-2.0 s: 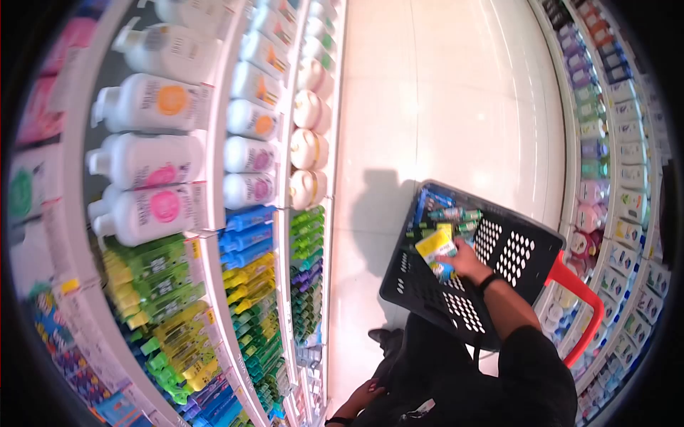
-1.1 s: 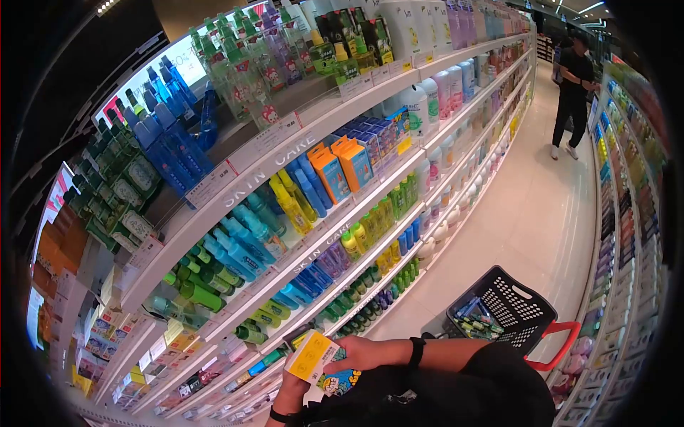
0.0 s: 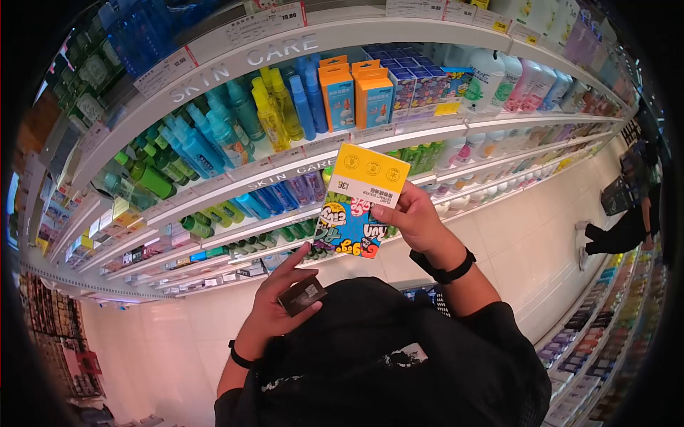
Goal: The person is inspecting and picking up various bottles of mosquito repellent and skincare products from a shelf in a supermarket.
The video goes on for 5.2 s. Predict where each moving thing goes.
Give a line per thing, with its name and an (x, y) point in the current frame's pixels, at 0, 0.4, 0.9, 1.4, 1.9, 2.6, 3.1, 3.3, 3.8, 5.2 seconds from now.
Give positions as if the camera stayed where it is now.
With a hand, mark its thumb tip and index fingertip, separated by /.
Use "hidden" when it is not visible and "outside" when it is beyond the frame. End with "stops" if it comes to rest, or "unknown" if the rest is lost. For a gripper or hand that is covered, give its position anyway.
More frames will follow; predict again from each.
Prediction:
blue and yellow cartoon box: (360, 203) (351, 227) (341, 268) (349, 218) (482, 125) (458, 154) (389, 219) (393, 213) (456, 150) (464, 98)
dark green mosquito repellent box: (301, 295) (314, 290) (330, 299) (322, 282) (308, 295) (320, 298) (383, 277) (390, 266) (366, 263) (255, 296)
left hand: (318, 304)/(314, 271) (330, 303)/(328, 269) (339, 314)/(341, 284) (340, 294)/(328, 264) (329, 306)/(317, 281) (343, 311)/(337, 282) (375, 291)/(384, 255) (374, 279)/(382, 248) (354, 281)/(356, 246) (272, 308)/(255, 289)
right hand: (374, 209)/(369, 182) (370, 232)/(358, 206) (365, 270)/(351, 253) (391, 203)/(383, 190) (517, 114)/(513, 98) (487, 142)/(473, 133) (410, 222)/(409, 187) (394, 243)/(416, 181) (470, 144)/(497, 118) (460, 92)/(481, 77)

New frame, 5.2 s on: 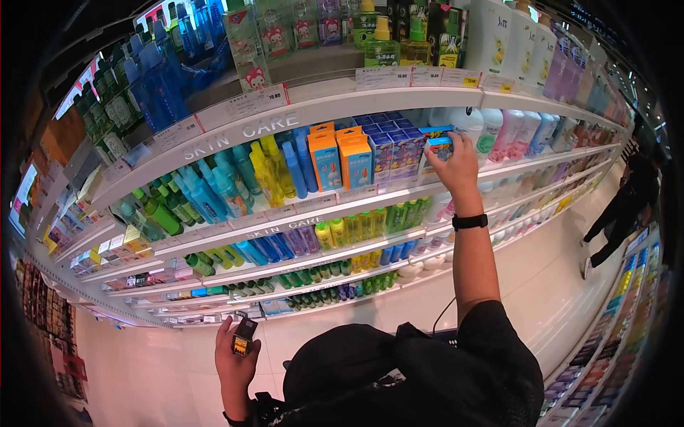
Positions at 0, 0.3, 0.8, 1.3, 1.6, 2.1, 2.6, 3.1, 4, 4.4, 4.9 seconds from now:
dark green mosquito repellent box: (244, 335) (243, 333) (249, 334) (244, 344) (230, 321) (178, 302) (208, 294) (228, 302) (253, 358) (265, 367) (278, 357)
left hand: (258, 347)/(245, 330) (258, 345)/(242, 327) (264, 342)/(251, 327) (224, 336)/(246, 312) (175, 307)/(218, 289) (142, 295)/(165, 275) (199, 341)/(213, 314) (220, 341)/(231, 308) (230, 370)/(238, 332) (238, 386)/(250, 360) (246, 370)/(253, 348)
right hand: (430, 150)/(450, 133) (428, 148)/(450, 130) (435, 145)/(453, 129) (386, 228)/(390, 203) (286, 346)/(277, 329) (208, 330)/(208, 307) (214, 254)/(214, 244) (246, 277)/(243, 262) (285, 351)/(285, 334) (285, 341)/(280, 339) (303, 311)/(290, 331)

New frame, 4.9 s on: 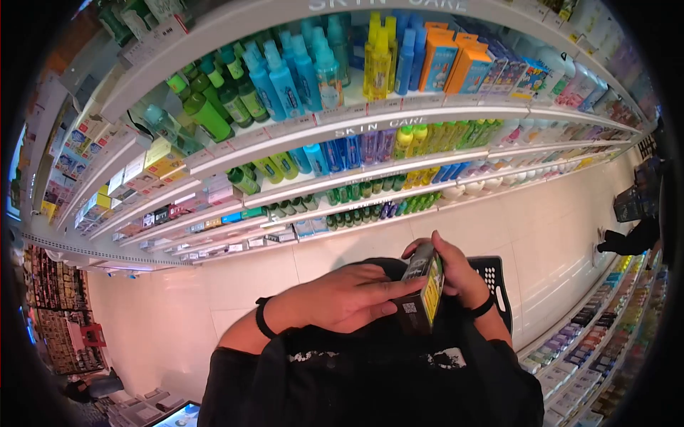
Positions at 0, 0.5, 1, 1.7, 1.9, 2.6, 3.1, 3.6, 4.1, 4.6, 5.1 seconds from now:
dark green mosquito repellent box: (422, 287) (407, 257) (415, 238) (416, 222) (410, 216) (382, 196) (405, 188) (542, 106) hidden (578, 8) (570, 13)
left hand: (392, 312)/(428, 276) (395, 304)/(396, 239) (393, 287)/(388, 231) (388, 276)/(377, 219) (381, 266)/(370, 222) (349, 255)/(340, 206) (381, 232)/(380, 204) (473, 163)/(468, 132) (469, 147)/(464, 125) (469, 142)/(465, 122) (479, 136)/(475, 118)
right hand: (436, 230)/(407, 256) (442, 223)/(408, 234) (461, 228)/(444, 213) (471, 212)/(451, 200) (470, 190)/(446, 176) (427, 163)/(414, 137) (447, 180)/(436, 144) (573, 107)/(559, 75) unknown

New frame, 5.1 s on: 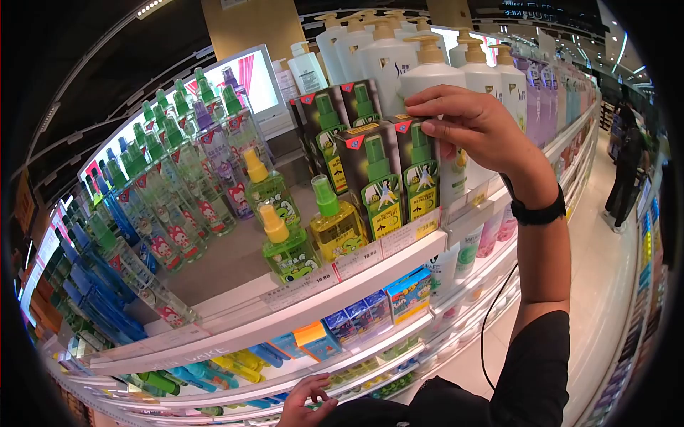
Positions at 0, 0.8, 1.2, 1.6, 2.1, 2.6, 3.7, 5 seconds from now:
dark green mosquito repellent box: (417, 169) (415, 169) (414, 169) outside stops
left hand: (336, 401)/(328, 386) (332, 401)/(325, 383) (333, 400)/(327, 383) (334, 403)/(327, 385) (317, 424)/(313, 411) outside outside outside
right hand: (425, 127)/(412, 107) (430, 126)/(414, 114) (428, 126)/(412, 115) (438, 123)/(421, 108) outside/(481, 415) outside outside outside

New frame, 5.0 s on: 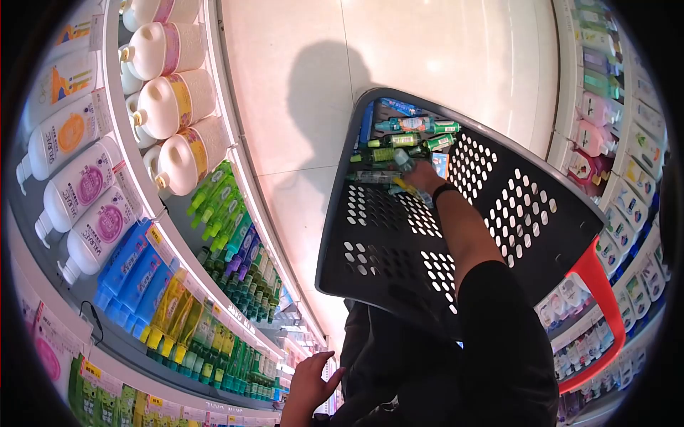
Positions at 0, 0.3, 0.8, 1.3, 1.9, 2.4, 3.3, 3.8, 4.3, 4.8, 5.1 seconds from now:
clear pale green spray bottle: (407, 165) (389, 198) (438, 235) outside outside outside outside outside outside hidden outside
yellow spray bottle: (405, 186) (397, 184) (420, 262) outside outside outside outside outside outside stops
right hand: (403, 181)/(408, 173) (397, 207)/(400, 191) (420, 261)/(417, 236) outside outside outside outside outside unknown

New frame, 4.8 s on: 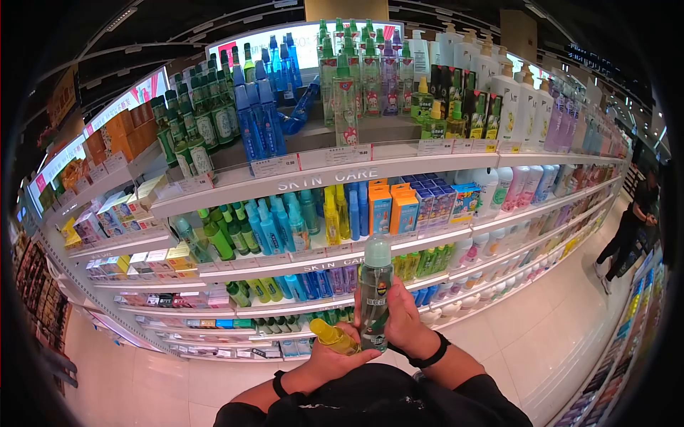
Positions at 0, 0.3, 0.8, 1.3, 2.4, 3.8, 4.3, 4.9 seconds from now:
clear pale green spray bottle: (375, 295) (364, 299) (357, 303) (327, 294) (324, 301) (333, 279) (340, 285) (407, 124)
yellow spray bottle: (336, 337) (326, 332) (311, 338) (288, 343) (281, 346) (289, 326) (298, 335) (265, 328)
left hand: (376, 356)/(354, 344) (366, 356)/(345, 343) (351, 357)/(334, 344) (334, 350)/(317, 341) (329, 358)/(315, 347) (337, 336)/(321, 327) (340, 338)/(325, 329) (303, 332)/(291, 322)
right hand: (397, 290)/(362, 285) (388, 292)/(354, 290) (380, 299)/(348, 285) (330, 337)/(322, 315) (340, 339)/(319, 321) (347, 319)/(328, 303) (344, 310)/(350, 267) (387, 154)/(396, 133)

